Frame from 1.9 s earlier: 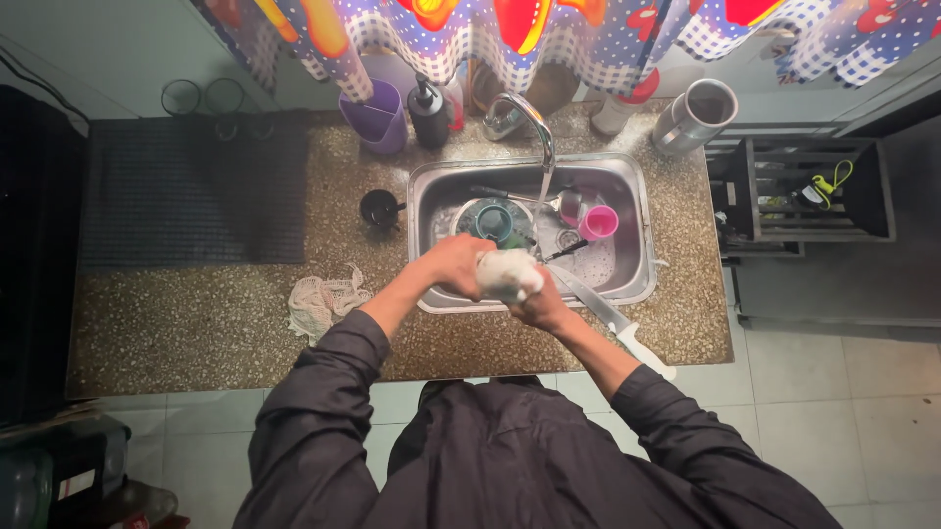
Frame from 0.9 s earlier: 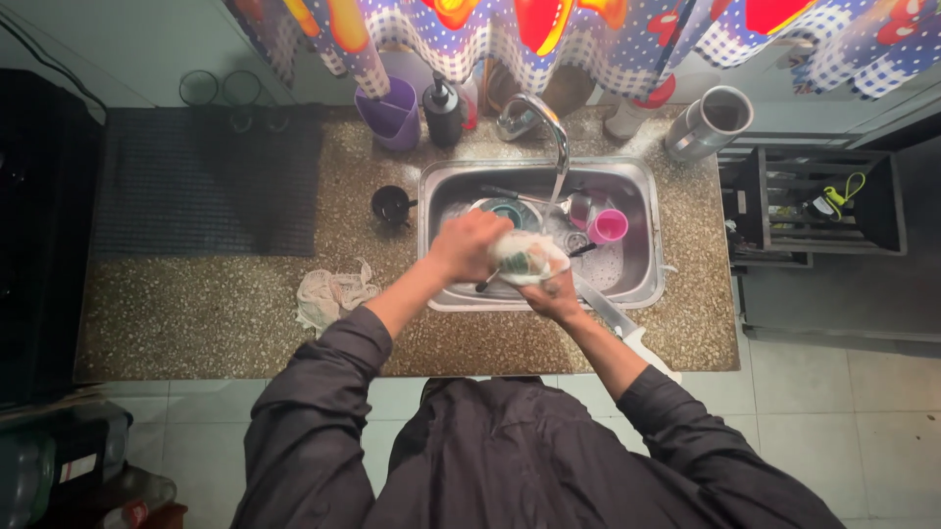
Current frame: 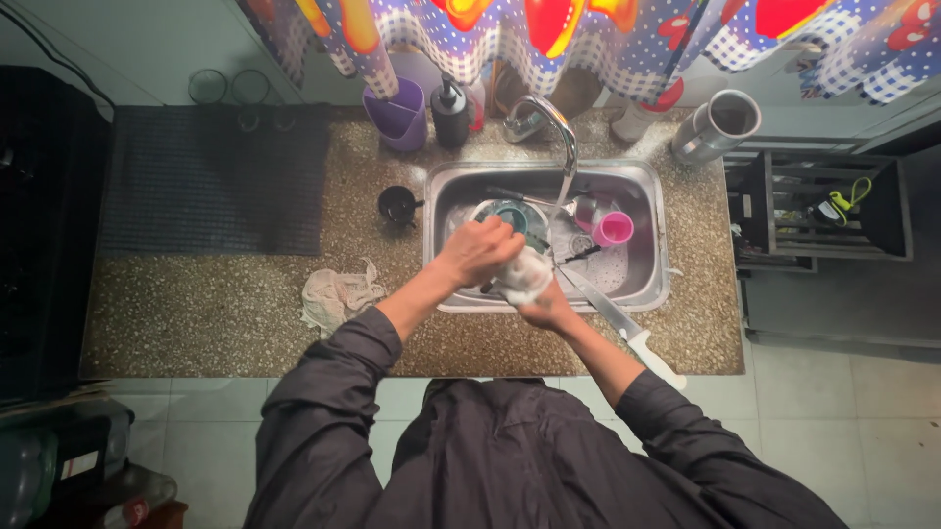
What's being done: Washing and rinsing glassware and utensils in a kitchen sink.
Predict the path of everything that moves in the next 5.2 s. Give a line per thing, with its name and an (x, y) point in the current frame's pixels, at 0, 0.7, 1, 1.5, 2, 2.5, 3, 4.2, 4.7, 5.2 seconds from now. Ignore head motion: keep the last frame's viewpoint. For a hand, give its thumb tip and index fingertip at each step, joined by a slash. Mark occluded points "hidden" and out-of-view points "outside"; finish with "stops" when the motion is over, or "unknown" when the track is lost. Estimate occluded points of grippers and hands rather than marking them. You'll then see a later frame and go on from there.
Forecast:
clear drinking glass: (516, 272) (509, 269) (504, 275) (509, 270) (504, 272) (509, 276) (510, 241) (518, 234) (520, 201) (557, 181)
green and yellow sponge: (529, 282) (523, 272) (523, 288) (526, 284) (524, 287) (530, 287) (669, 247) (678, 223) stops
left hand: (502, 259)/(507, 246) (495, 257)/(502, 244) (476, 290)/(490, 266) (480, 285)/(496, 260) (476, 301)/(496, 271) (482, 303)/(501, 274) (517, 282)/(517, 244) (523, 236)/(509, 219) (533, 210)/(507, 190) (549, 157)/(539, 165)
right hand: (501, 288)/(498, 267) (511, 291)/(509, 261) (509, 307)/(504, 270) (504, 299)/(499, 276) (502, 303)/(496, 281) (507, 307)/(503, 284) (667, 267)/(669, 248) (588, 171)/(586, 151) (533, 169)/(520, 174) (559, 164)/(575, 153)

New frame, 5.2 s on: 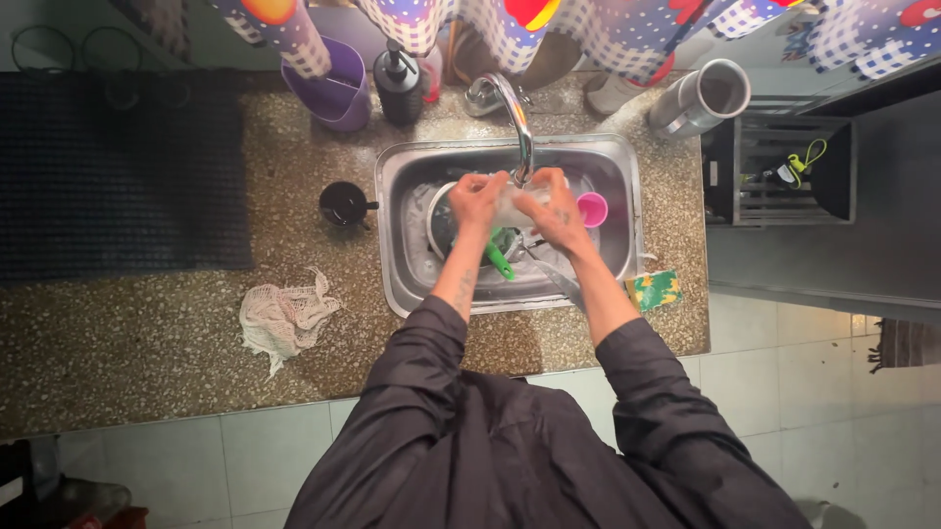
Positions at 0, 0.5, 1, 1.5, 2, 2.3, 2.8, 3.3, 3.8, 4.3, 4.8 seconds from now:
clear drinking glass: (515, 207) (542, 214) (460, 208) (457, 215) (449, 233) (473, 242) (495, 217) (488, 225) (487, 225) (489, 225) (485, 244)
left hand: (506, 175)/(495, 181) (522, 182)/(518, 181) (458, 212)/(436, 197) (460, 234)/(440, 203) (420, 217)/(434, 227) (447, 233)/(475, 244) (515, 246)/(483, 223) (518, 270)/(498, 223) (499, 264)/(484, 234) (495, 254)/(475, 219) (485, 268)/(470, 227)
right hand: (515, 198)/(534, 179) (561, 201)/(560, 197) (488, 163)/(471, 182) (472, 160)/(456, 187) (447, 223)/(457, 196) (471, 247)/(477, 199) (469, 226)/(515, 200) (469, 243)/(501, 198) (466, 238)/(502, 195) (465, 231)/(509, 192) (495, 221)/(499, 216)

